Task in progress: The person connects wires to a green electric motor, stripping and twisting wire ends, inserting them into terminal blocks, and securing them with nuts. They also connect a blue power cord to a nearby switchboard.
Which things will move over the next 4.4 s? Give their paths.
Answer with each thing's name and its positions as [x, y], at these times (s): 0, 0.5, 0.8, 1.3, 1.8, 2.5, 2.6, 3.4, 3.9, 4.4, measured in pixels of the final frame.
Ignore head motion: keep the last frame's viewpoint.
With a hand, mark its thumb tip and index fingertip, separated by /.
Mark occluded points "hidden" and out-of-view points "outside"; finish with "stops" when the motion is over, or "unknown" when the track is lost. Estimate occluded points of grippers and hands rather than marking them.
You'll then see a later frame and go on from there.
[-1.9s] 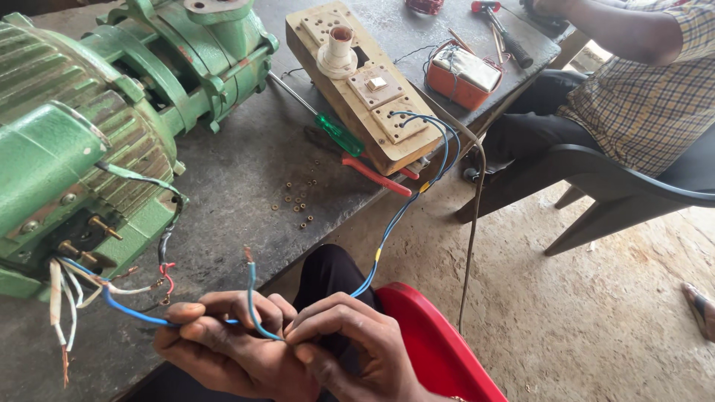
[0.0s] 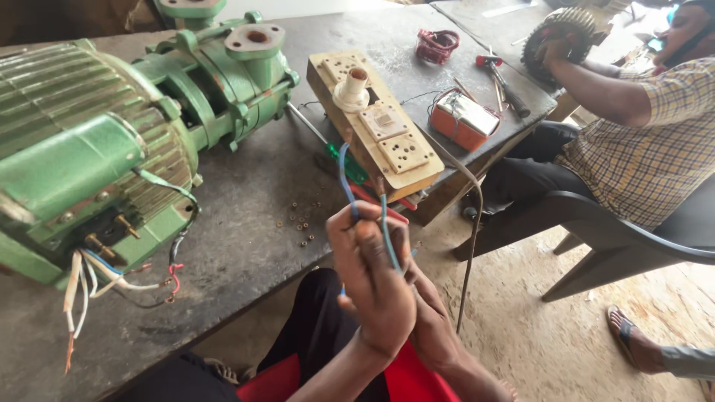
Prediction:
blue power cord: [391, 248] [483, 125] [397, 108] stops
bunch of white and blue motor wires: [87, 274] [87, 274] [87, 274] [87, 274] [87, 274] [134, 273] [136, 271] [147, 269] [132, 271] [138, 267]
left hand: [359, 225]/[370, 212] [392, 347]/[378, 295] outside [136, 371]/[80, 337] [123, 401]/[98, 385] [122, 361]/[94, 360] [119, 371]/[81, 367] [152, 276]/[143, 262] [133, 266]/[129, 243] [140, 276]/[142, 250]
right hand: [404, 280]/[390, 253] outside/[519, 5] unknown

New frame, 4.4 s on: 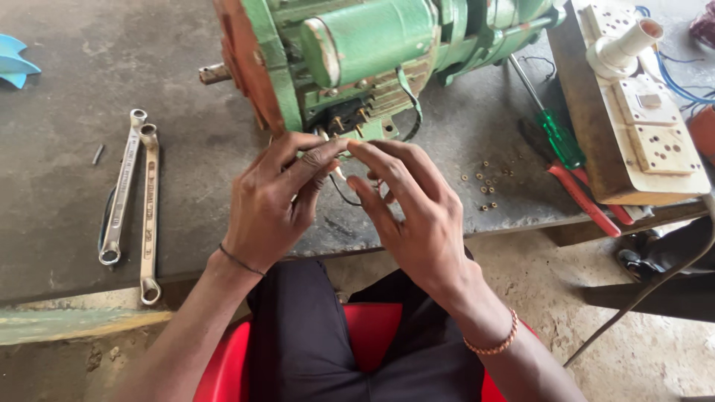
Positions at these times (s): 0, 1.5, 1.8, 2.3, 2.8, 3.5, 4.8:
bunch of white and blue motor wires: [333, 156] [340, 160] [333, 152] [350, 143] [348, 146] [355, 144] [360, 162]
left hand: [328, 165]/[340, 143] [344, 171]/[348, 139] [331, 187]/[349, 152] [355, 164]/[343, 135] [333, 165]/[336, 135] [341, 157]/[346, 136] [353, 167]/[359, 150]
right hand: [351, 181]/[356, 142] [355, 183]/[369, 149] [369, 165]/[373, 144] [383, 145]/[385, 132] [376, 156]/[378, 144] [383, 151]/[391, 140] [377, 166]/[381, 152]

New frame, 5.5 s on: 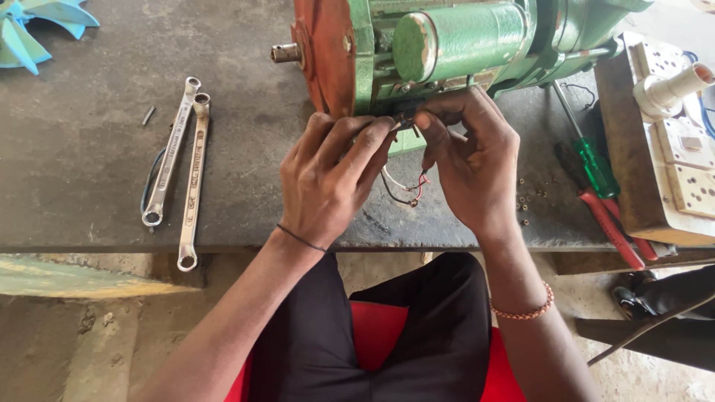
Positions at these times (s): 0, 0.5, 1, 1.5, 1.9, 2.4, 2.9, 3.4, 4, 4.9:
left hand: [389, 139]/[386, 124] [396, 149]/[397, 135] [394, 145]/[385, 137] [388, 134]/[384, 128] [392, 137]/[395, 123] [385, 145]/[387, 129] [391, 140]/[385, 130] [387, 141]/[382, 136] [399, 132]/[387, 119] [391, 130]/[379, 124]
right hand: [423, 116]/[425, 104] [420, 143]/[423, 130] [422, 130]/[423, 129] [412, 117]/[417, 106] [417, 125]/[420, 118] [407, 135]/[401, 139] [406, 133]/[413, 113] [407, 110]/[410, 118] [427, 128]/[417, 109] [411, 124]/[411, 109]

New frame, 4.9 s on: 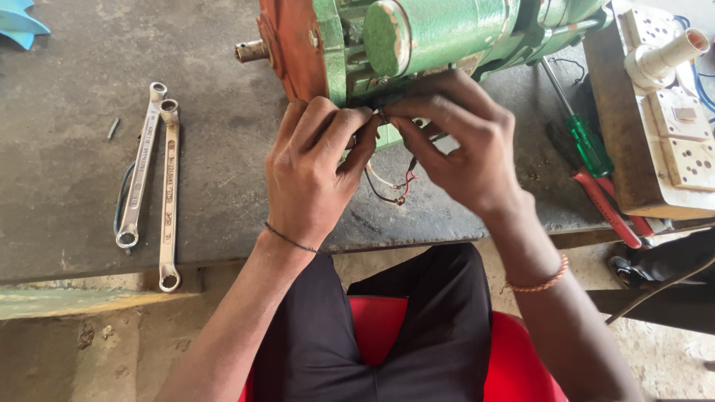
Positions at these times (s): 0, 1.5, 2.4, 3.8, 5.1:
bunch of white and blue motor wires: [375, 118] [359, 119] [357, 136] stops
small brass nut: hidden hidden hidden [531, 177] [413, 151]
left hand: [374, 124]/[361, 120] [337, 151]/[345, 125] [313, 138]/[311, 124] [301, 125]/[290, 113] [335, 131]/[309, 94]
right hand: [394, 116]/[393, 101] [360, 128]/[376, 121] [496, 176]/[503, 161] [531, 182]/[535, 172] [420, 157]/[429, 142]

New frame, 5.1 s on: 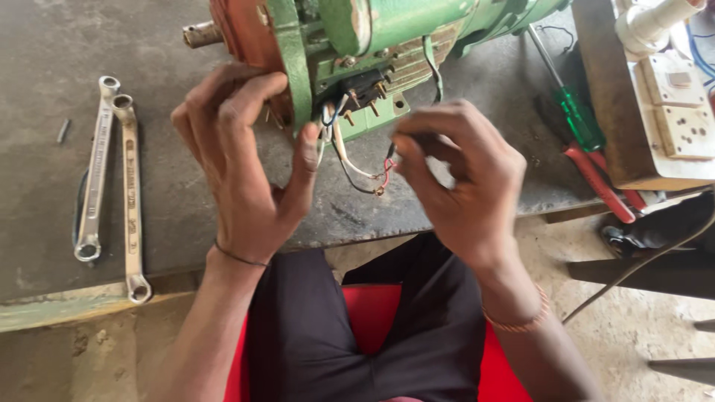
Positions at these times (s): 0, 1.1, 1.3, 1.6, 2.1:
green electric motor: [355, 39] [363, 37] [367, 36] [361, 36] [318, 32]
small brass nut: [395, 136] [372, 100] [372, 100] [356, 103] [322, 103]
left hand: [307, 121]/[275, 81] [289, 123]/[252, 84] [286, 123]/[252, 84] [282, 124]/[253, 91] [233, 152]/[196, 112]
right hand: [402, 143]/[410, 127] [374, 114]/[376, 101] [369, 116]/[376, 104] [356, 105]/[365, 90] [530, 167]/[541, 148]

